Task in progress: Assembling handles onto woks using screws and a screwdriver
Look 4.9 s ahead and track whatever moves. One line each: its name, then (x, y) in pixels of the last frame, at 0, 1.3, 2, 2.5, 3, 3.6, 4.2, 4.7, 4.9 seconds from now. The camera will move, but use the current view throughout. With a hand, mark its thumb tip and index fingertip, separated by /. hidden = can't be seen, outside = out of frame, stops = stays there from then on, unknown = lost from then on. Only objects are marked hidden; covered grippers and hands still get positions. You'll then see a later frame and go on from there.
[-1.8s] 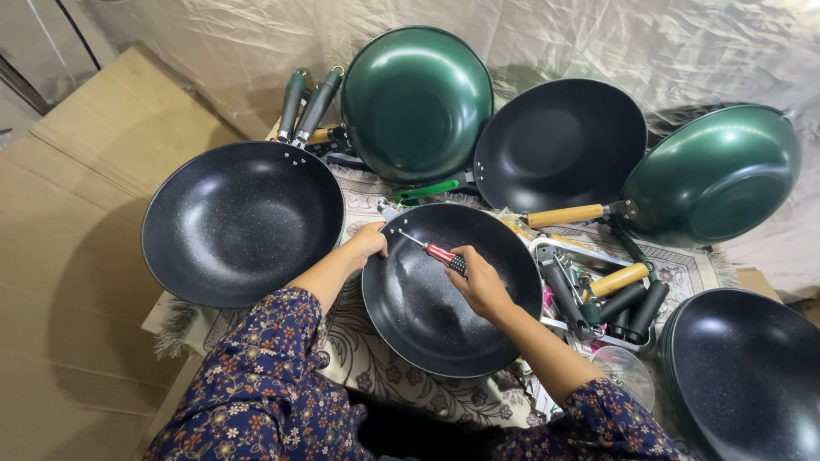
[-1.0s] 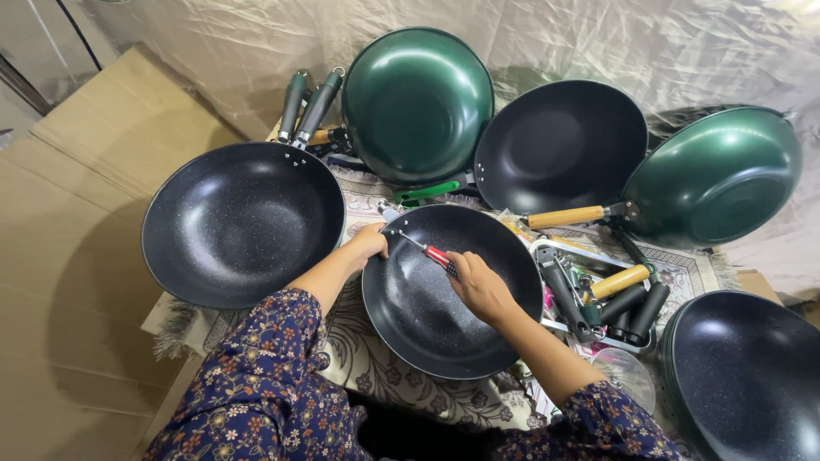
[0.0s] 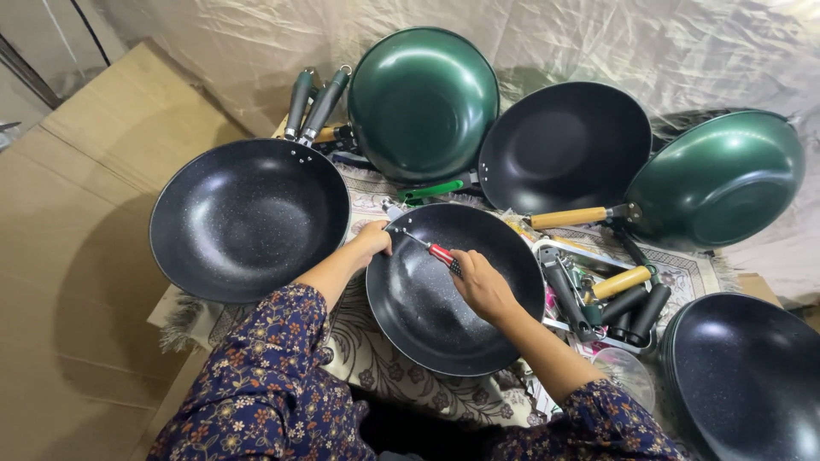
red flag-patterned screwdriver: (442, 254) (440, 254) (467, 255) (559, 257) (570, 282) hidden hidden hidden hidden
left hand: (393, 260)/(398, 233) (391, 256)/(398, 235) (393, 239)/(389, 228) (566, 262)/(554, 258) (598, 302)/(587, 301) (621, 301)/(607, 299) (464, 237)/(457, 215) (411, 253)/(386, 219) (418, 245)/(402, 210)
right hand: (451, 276)/(451, 254) (447, 262)/(452, 263) (478, 261)/(478, 264) (565, 273)/(565, 273) (579, 311)/(597, 310) (569, 312)/(578, 312) (530, 276)/(540, 263) (514, 258)/(526, 242) (525, 259)/(532, 271)

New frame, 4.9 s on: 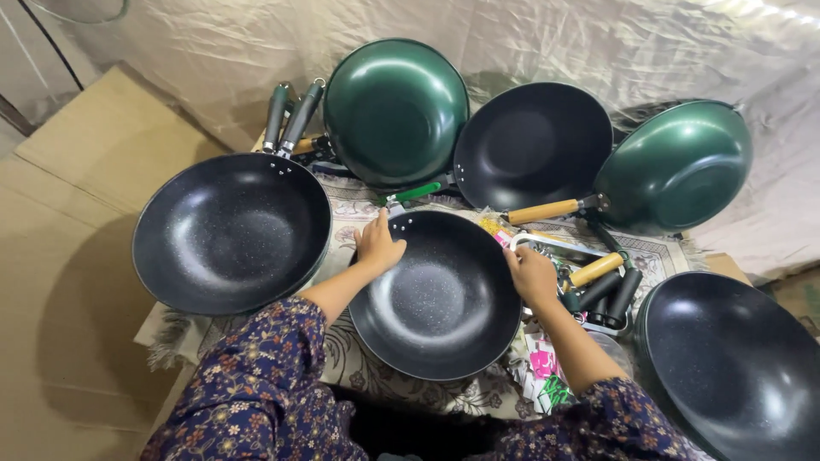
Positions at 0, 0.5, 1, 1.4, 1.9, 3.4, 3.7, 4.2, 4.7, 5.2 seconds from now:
black wok with metal handle bracket: (434, 295) (427, 297) (418, 294) (415, 285) (414, 281) (421, 281) stops
black handle grip: (598, 289) (598, 289) (598, 289) (598, 289) (598, 289) (601, 280) (598, 278) (597, 257) (561, 255) (524, 274)
left hand: (400, 242)/(382, 209) (443, 233)/(436, 200) (499, 259)/(497, 228) (506, 287)/(512, 248) (507, 315)/(519, 281) (576, 297)/(586, 287) (572, 304)/(583, 284) (584, 282)/(588, 254) (541, 282)/(539, 257) (531, 279)/(519, 267)
right hand: (504, 249)/(512, 260) (508, 287)/(512, 294) (524, 269)/(522, 262) (523, 270)/(523, 264) (519, 301)/(520, 294) (589, 292)/(618, 267) (584, 286)/(624, 269) (588, 259)/(626, 246) (570, 249)/(599, 231) (532, 256)/(534, 255)

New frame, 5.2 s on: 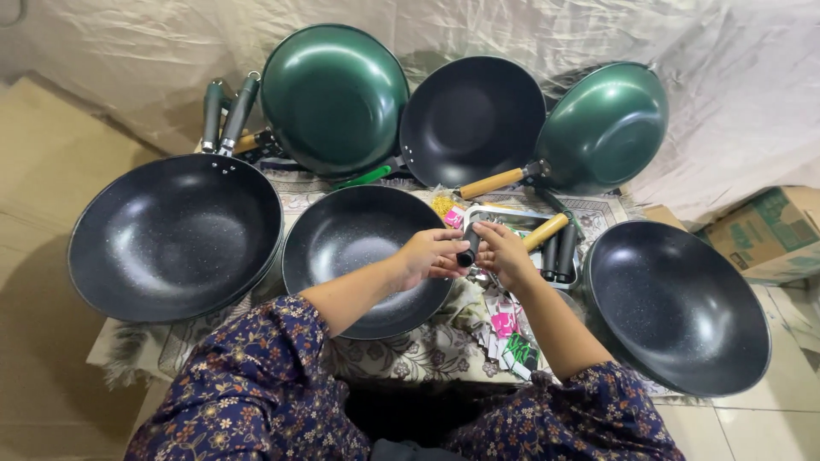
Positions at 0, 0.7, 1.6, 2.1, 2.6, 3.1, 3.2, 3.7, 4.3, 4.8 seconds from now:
black handle grip: (470, 243) (459, 233) (480, 243) (504, 252) (510, 249) (511, 260) (510, 261) (504, 261) (508, 263) (513, 261)
left hand: (470, 244)/(461, 236) (434, 249)/(432, 231) (462, 248)/(452, 224) (472, 280)/(473, 242) (475, 282)/(471, 267) (474, 279)/(471, 265) stops
right hand: (474, 224)/(478, 224) (464, 238)/(492, 197) (475, 258)/(475, 232) (508, 265)/(502, 242) (510, 265)/(503, 243) (518, 270)/(511, 253) stops

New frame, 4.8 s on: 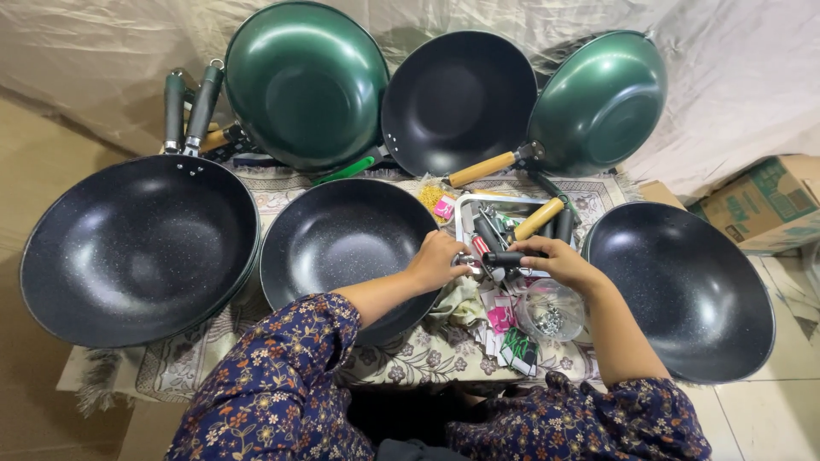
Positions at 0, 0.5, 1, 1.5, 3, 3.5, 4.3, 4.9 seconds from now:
black handle grip: (514, 259) (503, 260) (502, 260) (502, 261) (497, 259) (499, 258) (503, 258) (508, 260)

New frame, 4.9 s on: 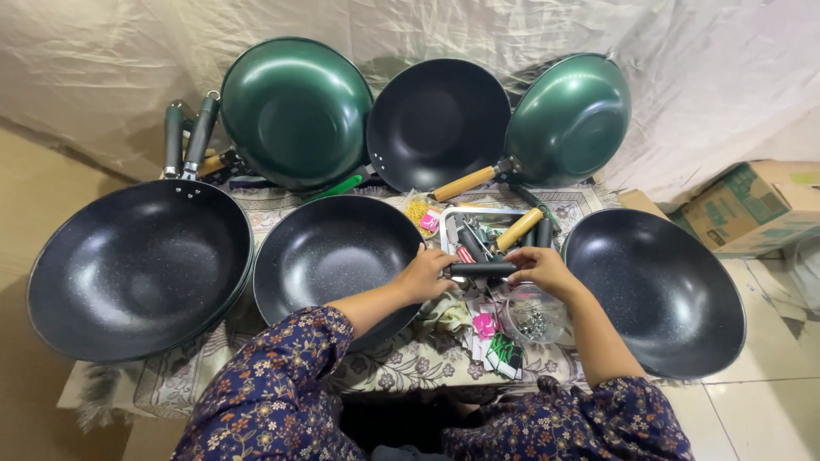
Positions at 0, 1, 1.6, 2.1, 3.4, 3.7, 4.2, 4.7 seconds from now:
dark green handle end cap: hidden hidden (508, 236) (515, 244) (470, 233) (470, 235) (470, 235) hidden
long metal eye bolt: hidden hidden (513, 238) (504, 245) (491, 238) (492, 238) (509, 229) (513, 224)
left hand: (457, 290)/(459, 260) (486, 249)/(490, 251) (491, 231)/(491, 231) (492, 245)/(489, 243) (458, 231)/(464, 225) (460, 232)/(467, 226) (464, 231)/(466, 234) (464, 231)/(457, 230)
right hand: (504, 288)/(503, 260) (509, 272)/(503, 262) (521, 249)/(519, 233) (540, 234)/(537, 230) (521, 247)/(523, 234) (519, 250)/(520, 236) (540, 219)/(541, 216) (568, 218)/(566, 221)

